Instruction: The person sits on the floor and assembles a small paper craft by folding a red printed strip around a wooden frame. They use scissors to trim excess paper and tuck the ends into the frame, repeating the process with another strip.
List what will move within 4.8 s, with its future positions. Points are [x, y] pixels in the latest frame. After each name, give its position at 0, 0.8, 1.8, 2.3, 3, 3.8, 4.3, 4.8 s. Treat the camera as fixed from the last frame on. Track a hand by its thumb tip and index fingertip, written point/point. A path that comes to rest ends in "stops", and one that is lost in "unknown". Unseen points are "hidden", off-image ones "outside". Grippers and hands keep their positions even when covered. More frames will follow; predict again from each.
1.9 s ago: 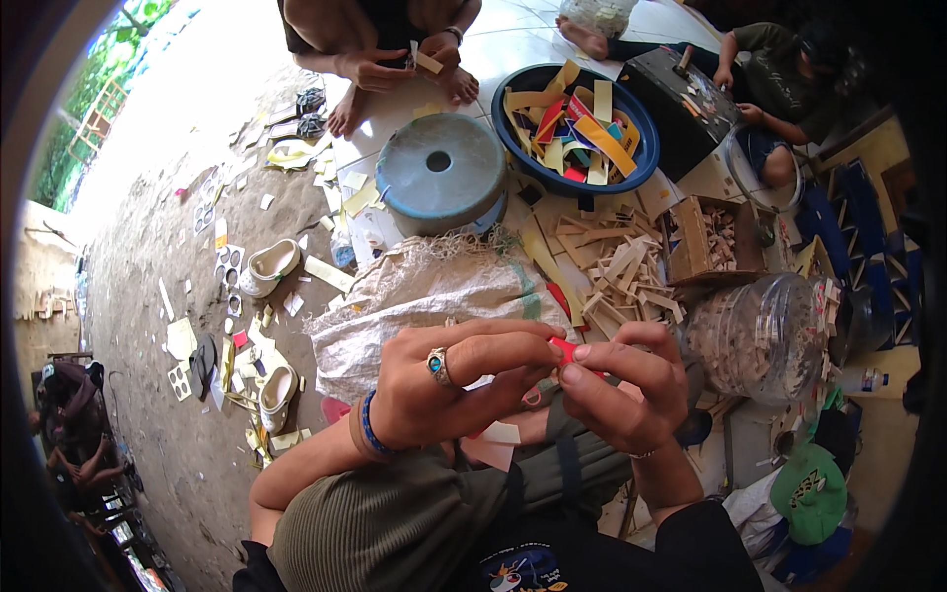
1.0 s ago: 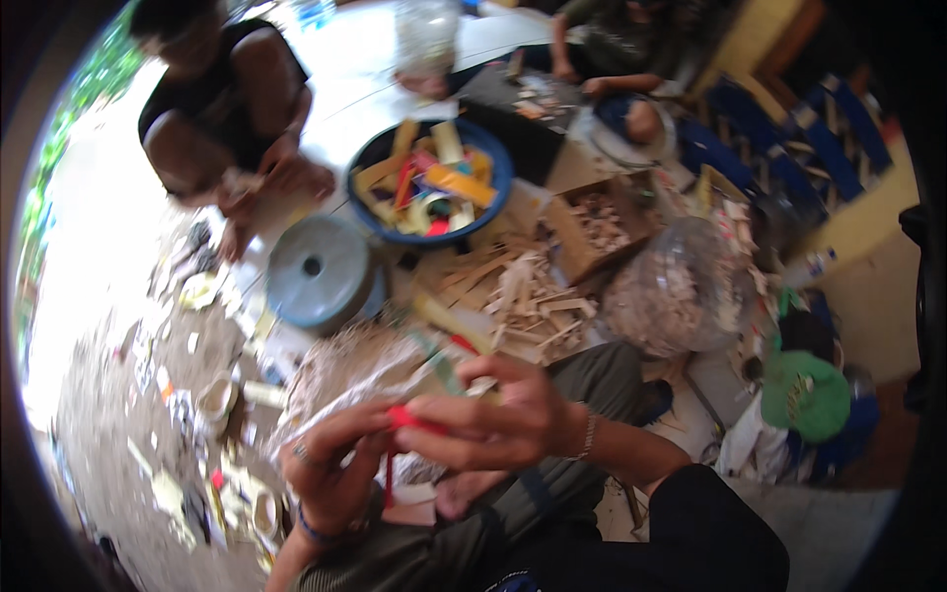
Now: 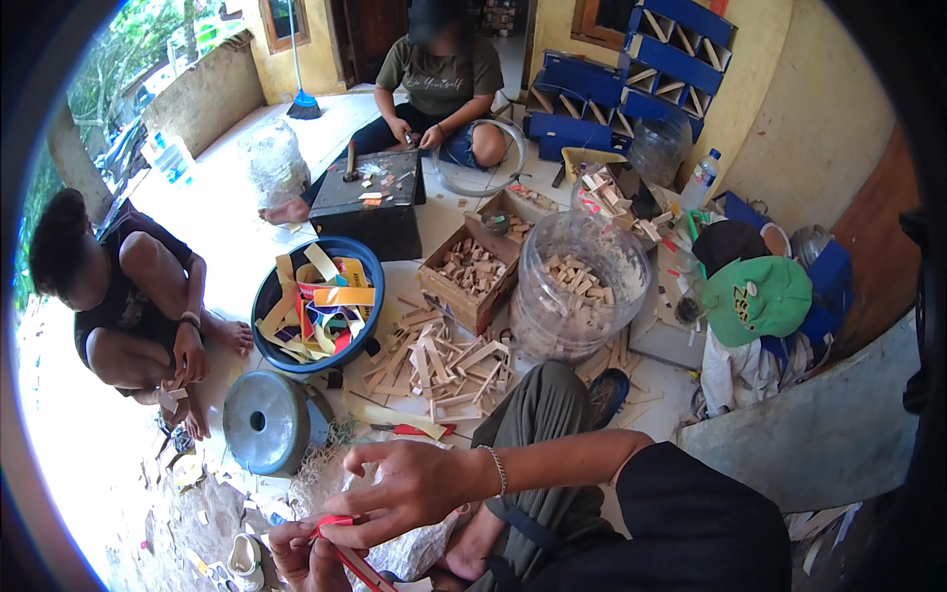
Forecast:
wooden craft frame with red printed strip: [352, 559] [339, 543] [355, 540] [361, 545] [356, 541] [284, 491] [302, 489] [296, 500]
left hand: [315, 535]/[302, 518] [343, 538]/[323, 511] [361, 532]/[326, 497] [351, 526]/[336, 491] [325, 513]/[314, 493] [257, 466]/[244, 437] [288, 477]/[272, 436] [285, 486]/[269, 447]
right hand: [359, 530]/[337, 530] [362, 527]/[337, 499] [368, 508]/[341, 502] [365, 502]/[339, 493] [361, 499]/[327, 487] [590, 176]/[587, 162] [637, 202]/[627, 192] [632, 202]/[639, 184]

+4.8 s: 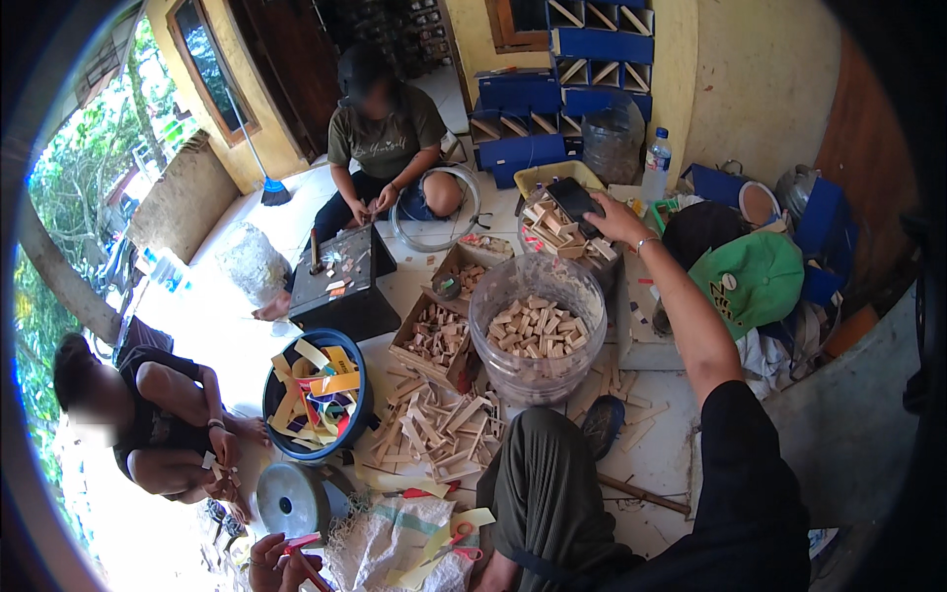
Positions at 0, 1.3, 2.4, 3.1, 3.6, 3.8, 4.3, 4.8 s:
wooden craft frame with red printed strip: [308, 570] [339, 565] [350, 591] [338, 574] [336, 584] [338, 588] [326, 576] [328, 572]
left hand: [296, 560]/[281, 532] [350, 574]/[322, 547] [330, 581]/[333, 541] [340, 580]/[326, 541] [349, 591]/[307, 546] outside/[304, 553] [341, 581]/[291, 551] [342, 578]/[279, 548]
right hand: [586, 217]/[591, 193] [379, 542]/[357, 519] [360, 544]/[330, 537] [353, 554]/[326, 545] [356, 565]/[331, 548] [365, 570]/[335, 555] [368, 575]/[346, 545] [361, 579]/[336, 549]

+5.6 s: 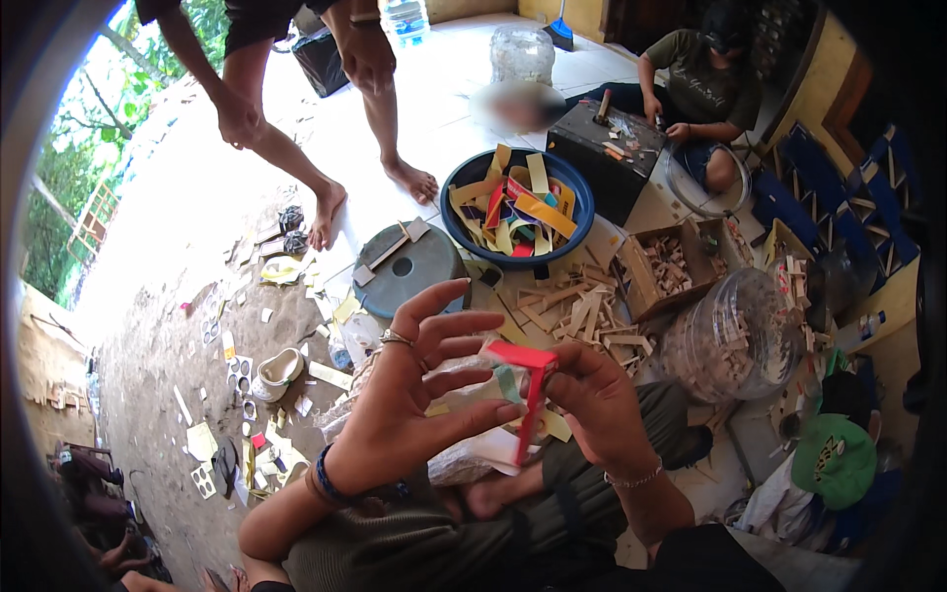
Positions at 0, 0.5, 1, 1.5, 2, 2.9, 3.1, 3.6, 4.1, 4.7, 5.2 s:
wooden craft frame with red printed strip: [533, 397] [509, 400] [488, 390] [482, 387] [486, 384] [488, 372] [484, 368] [492, 386] [484, 413] [487, 420] [489, 421]
pink-handled scissors: [516, 433] [516, 433] [516, 433] [516, 433] [516, 433] [540, 458] [566, 448] [541, 416] [526, 417] stops
left hand: [511, 414]/[460, 287] [506, 422]/[484, 317] [502, 417]/[484, 315] [495, 409]/[469, 343] [489, 410]/[462, 345] [428, 347]/[419, 296] [418, 343]/[407, 297] [470, 410]/[438, 332] [468, 441]/[441, 361] [467, 439]/[436, 357] [471, 438]/[439, 350]
right hand: [547, 384]/[534, 358] [522, 407]/[525, 377] [518, 403]/[520, 375] [526, 390]/[526, 374] [541, 385]/[542, 376] [540, 456]/[547, 445] [574, 458]/[569, 455] [543, 456]/[579, 403] [524, 458]/[572, 410] [531, 459]/[576, 410] [536, 453]/[578, 413]

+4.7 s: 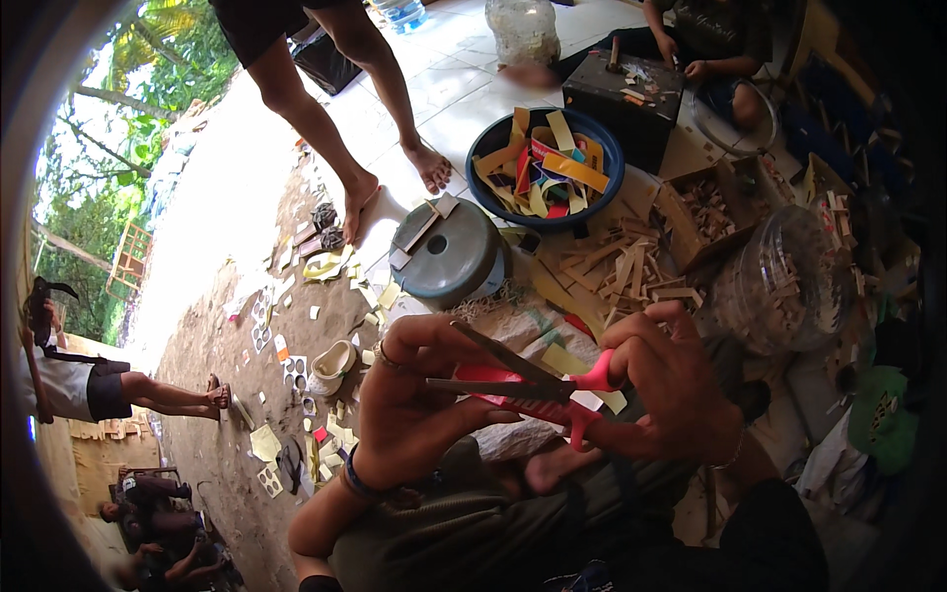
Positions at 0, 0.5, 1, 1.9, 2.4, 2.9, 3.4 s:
wooden craft frame with red printed strip: [518, 395] [521, 395] [517, 376] [520, 387] [538, 391] [509, 382] [552, 356]
pink-handled scissors: [564, 389] [565, 389] [572, 338] [547, 386] stops
left hand: [500, 416]/[458, 334] [504, 415]/[461, 327] [486, 413]/[457, 325] [491, 435]/[482, 362] [533, 467]/[534, 360] [524, 423]/[465, 265] [494, 369]/[477, 289]
right hand: [573, 431]/[616, 376] [577, 425]/[619, 380] [574, 362]/[590, 341] [578, 356]/[585, 334] [543, 457]/[535, 422] [546, 431]/[559, 352] [562, 383]/[554, 334]

